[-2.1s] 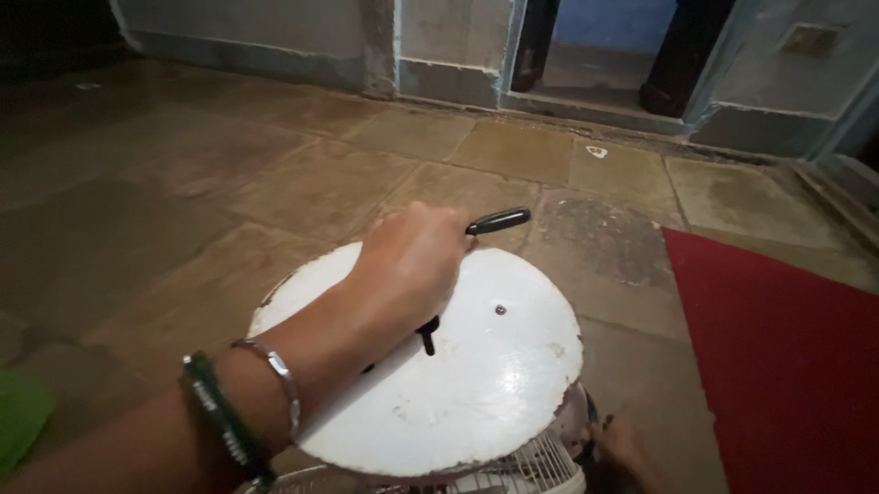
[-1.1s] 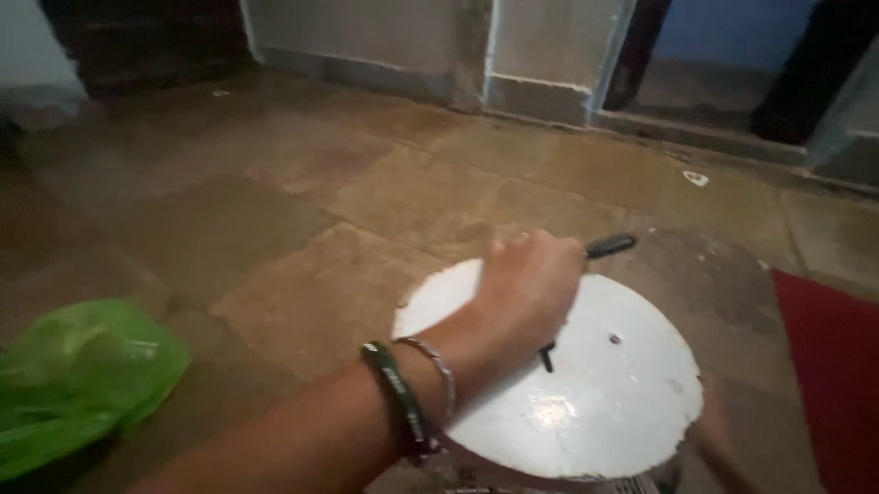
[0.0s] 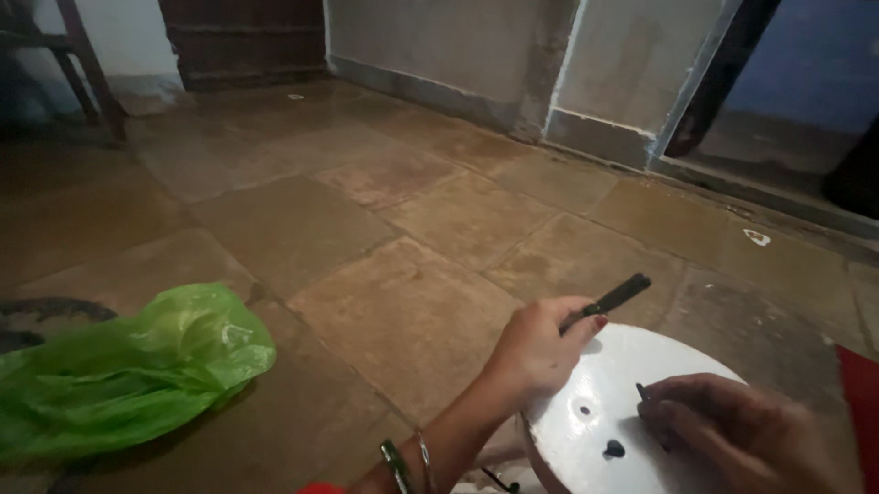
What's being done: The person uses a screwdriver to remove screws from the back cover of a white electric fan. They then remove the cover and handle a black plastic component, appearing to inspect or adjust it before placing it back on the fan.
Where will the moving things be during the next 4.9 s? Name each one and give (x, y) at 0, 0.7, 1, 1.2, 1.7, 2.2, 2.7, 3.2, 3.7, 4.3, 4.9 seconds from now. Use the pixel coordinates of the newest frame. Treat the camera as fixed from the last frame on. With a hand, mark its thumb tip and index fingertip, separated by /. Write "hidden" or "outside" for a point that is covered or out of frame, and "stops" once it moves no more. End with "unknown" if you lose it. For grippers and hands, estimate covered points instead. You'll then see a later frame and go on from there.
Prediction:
white electric fan: (625, 432) (638, 430) (637, 430) (638, 430) (633, 431) (632, 440) (638, 444) (653, 438) (645, 435) (639, 435) (636, 432)
black-handled screwdriver: (602, 306) (611, 323) (610, 322) (611, 321) (599, 305) (604, 314) (605, 312) (587, 304) (574, 306) (627, 314) (664, 350)
small metal screw: hidden (573, 392) (564, 385) hidden hidden hidden (592, 419) (595, 408) stops
left hand: (604, 318)/(601, 316) (615, 336)/(604, 344) (615, 334)/(609, 340) (615, 332)/(606, 340) (602, 312)/(613, 331) (605, 325)/(604, 345) (603, 320)/(618, 338) (581, 313)/(607, 326) (561, 319)/(590, 335) (603, 339)/(609, 328) (607, 436)/(581, 312)
right hand: (673, 416)/(662, 396) (628, 439)/(614, 420) (617, 435)/(606, 421) (612, 432)/(597, 419) (601, 431)/(607, 428) (603, 430)/(607, 426) (623, 437)/(619, 412) outside/(703, 444) outside/(700, 455) (668, 376)/(657, 332) (671, 349)/(669, 349)

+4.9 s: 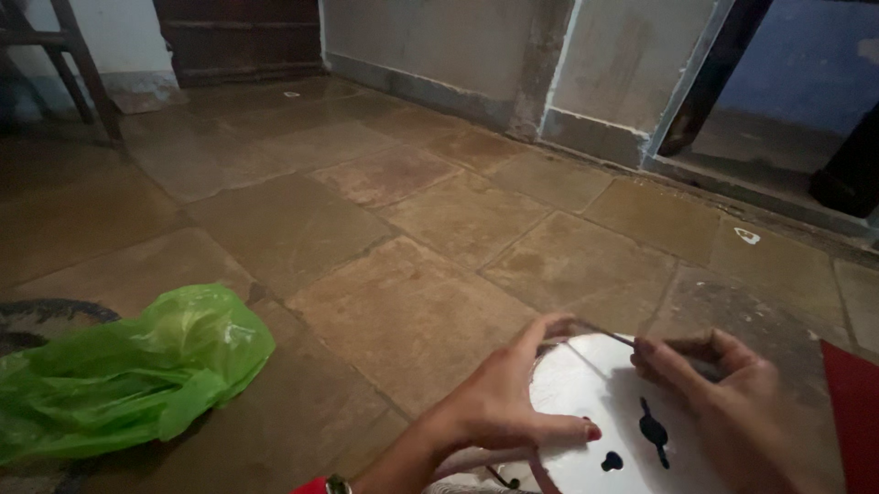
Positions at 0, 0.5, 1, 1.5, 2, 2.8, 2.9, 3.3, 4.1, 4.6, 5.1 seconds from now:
white electric fan: (625, 432) (615, 411) (642, 423) (649, 435) (648, 427) (639, 418) (636, 417) (633, 417) (624, 410) (629, 406) (637, 408)
black-handled screwdriver: (652, 353) (629, 323) (618, 320) (609, 329) (609, 330) (608, 330) (608, 330) (601, 323) (575, 320) (525, 282) (523, 295)
small metal screw: (581, 413) (581, 413) (581, 413) (581, 413) (581, 413) (581, 413) (581, 413) (581, 413) (581, 413) (574, 393) (574, 391)
left hand: (596, 438)/(572, 316) (574, 398)/(573, 387) (577, 412)/(578, 401) (591, 416)/(586, 404) (586, 412)/(579, 400) (567, 372)/(534, 326) (572, 369)/(528, 312) (563, 380)/(572, 297) (560, 335)/(546, 350) (514, 325)/(536, 331) (568, 345)/(553, 319)
right hand: (659, 352)/(657, 351) (631, 330)/(625, 316) (629, 412)/(586, 322) (646, 415)/(582, 325) (645, 412)/(579, 324) (636, 422)/(583, 328) (638, 419)/(584, 325) (602, 350)/(574, 322) (616, 349)/(610, 347) (597, 401)/(592, 392) (592, 404)/(589, 393)

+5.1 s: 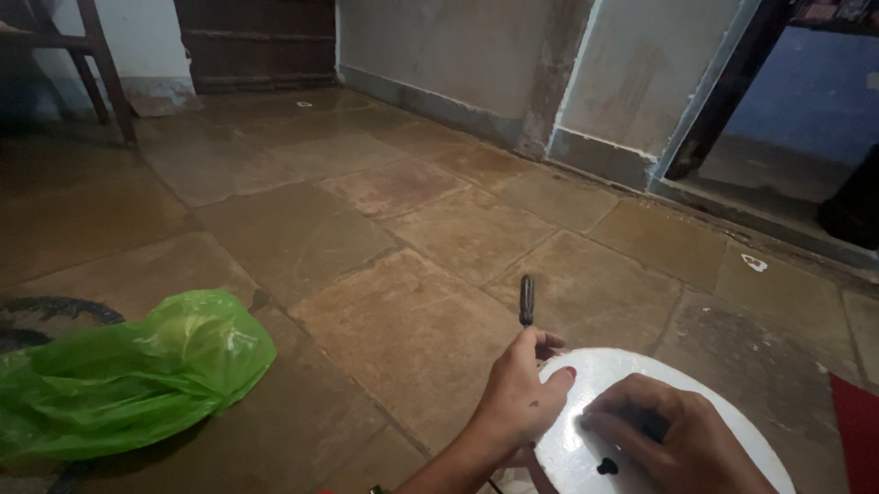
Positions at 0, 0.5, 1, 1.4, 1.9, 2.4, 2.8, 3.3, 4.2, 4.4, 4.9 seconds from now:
white electric fan: (639, 436) (642, 435) (643, 441) (641, 440) (640, 438) (641, 440) (639, 443) (628, 493) (631, 484) (635, 485) outside
black-handled screwdriver: (526, 316) (528, 314) (529, 316) (529, 315) (531, 314) (529, 314) (529, 314) (537, 297) (554, 294) (570, 291) (603, 315)
left hand: (570, 369)/(556, 342) (571, 370)/(555, 342) (573, 367)/(558, 338) (571, 367)/(557, 338) (574, 368)/(559, 340) (572, 365)/(556, 336) (569, 366)/(553, 338) (569, 348)/(562, 322) (569, 350)/(577, 317) (575, 348)/(589, 317) (565, 349)/(597, 343)
right hand: (593, 430)/(590, 418) (596, 436)/(591, 427) (601, 433)/(583, 420) (600, 431)/(590, 427) (602, 429)/(583, 417) (600, 437)/(588, 426) (600, 431)/(585, 420) (595, 416)/(586, 392) (609, 410)/(599, 396) (610, 408)/(597, 390) (598, 399)/(595, 376)

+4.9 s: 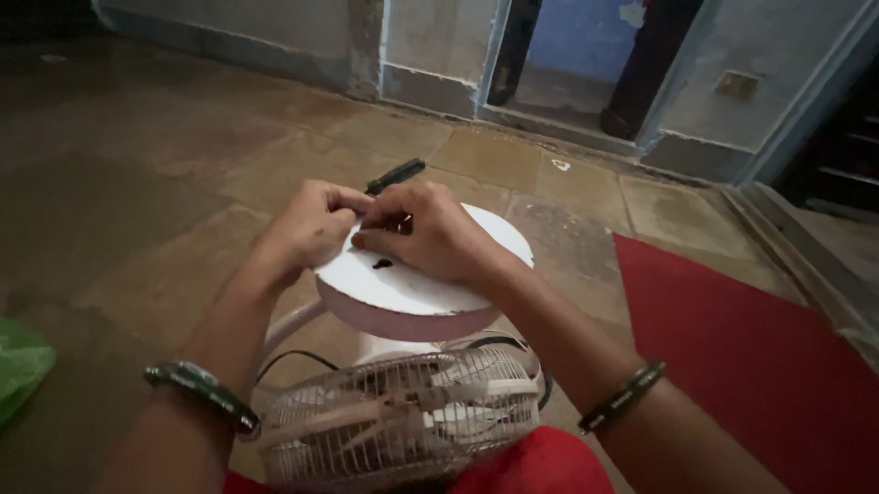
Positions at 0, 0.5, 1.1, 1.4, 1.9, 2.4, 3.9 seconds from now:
white electric fan: (412, 336) (416, 313) (425, 292) (423, 296) stops
left hand: (351, 223)/(382, 212) (348, 204)/(381, 205) (342, 232)/(382, 205) (337, 232)/(379, 208) stops
right hand: (363, 243)/(360, 226) (363, 236)/(351, 229) (377, 246)/(376, 243) (367, 248)/(374, 243) (375, 246)/(371, 240) (371, 248)/(374, 242) (371, 247)/(363, 241)

